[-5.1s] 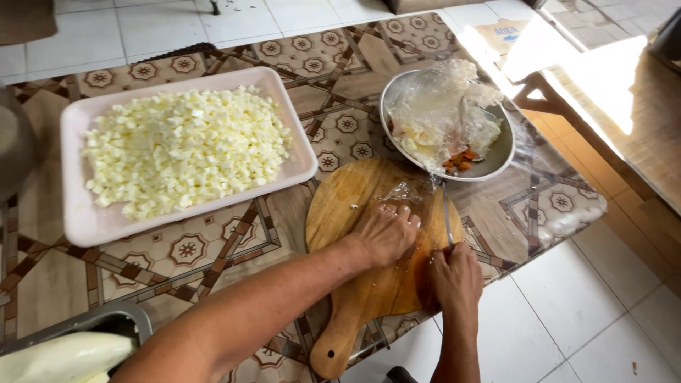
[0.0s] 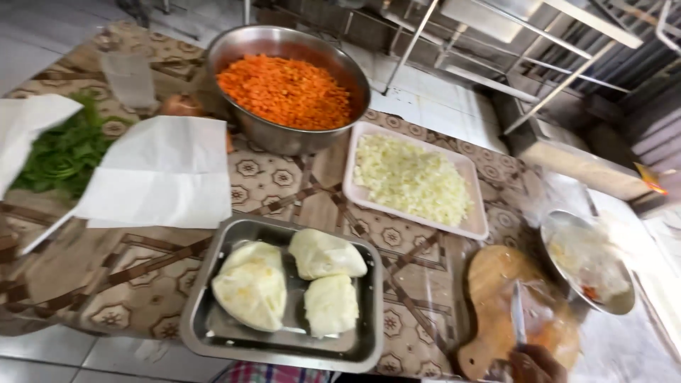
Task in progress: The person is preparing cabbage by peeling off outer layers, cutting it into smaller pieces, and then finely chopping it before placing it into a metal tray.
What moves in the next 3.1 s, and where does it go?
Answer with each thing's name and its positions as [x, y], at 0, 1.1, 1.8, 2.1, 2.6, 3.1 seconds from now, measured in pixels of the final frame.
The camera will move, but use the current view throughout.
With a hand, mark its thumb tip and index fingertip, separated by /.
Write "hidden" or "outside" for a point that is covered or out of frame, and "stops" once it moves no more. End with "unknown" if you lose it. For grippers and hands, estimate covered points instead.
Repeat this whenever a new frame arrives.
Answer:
round wooden cutting board: [519, 311] [515, 304] [455, 290] [443, 293] stops
kitchen knife with yellow handle: [519, 324] [479, 345] [390, 321] [469, 316] [480, 298] [490, 295]
pale cabbage chunk: [326, 254] [318, 261] [307, 258] [306, 240] [418, 281] [418, 264]
left hand: [162, 366]/[173, 357] [338, 238]/[325, 245] [315, 265]/[312, 246] [321, 243]/[314, 221] [445, 278]/[424, 273] [356, 312]/[356, 261]
right hand: [517, 358]/[510, 359] [474, 338]/[475, 334] [392, 344]/[407, 338] [457, 308]/[456, 325] [468, 300]/[466, 300] [471, 304]/[467, 306]

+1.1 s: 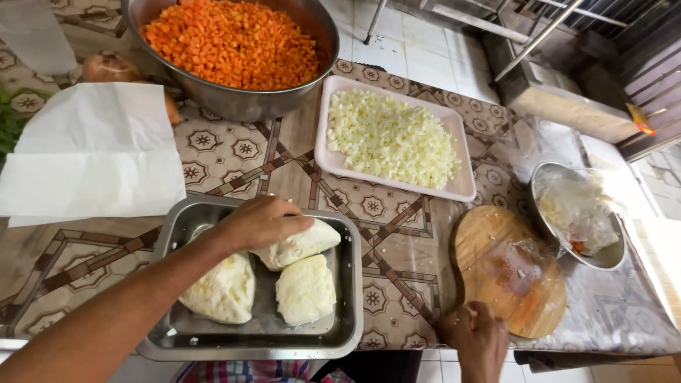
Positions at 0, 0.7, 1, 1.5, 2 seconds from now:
round wooden cutting board: [509, 274] [446, 265] [433, 268] stops
kitchen knife with yellow handle: [471, 317] [378, 301] [460, 288] [472, 266] [482, 267]
pale cabbage chunk: [298, 243] [285, 241] [281, 222] [406, 256] [406, 239]
left hand: [313, 221]/[301, 228] [289, 254]/[286, 230] [292, 231]/[285, 204] [434, 257]/[412, 250] [338, 301]/[336, 243]
right hand: [466, 311]/[467, 306] [380, 325]/[396, 316] [448, 281]/[448, 298] [459, 268]/[458, 268] [463, 278]/[458, 280]

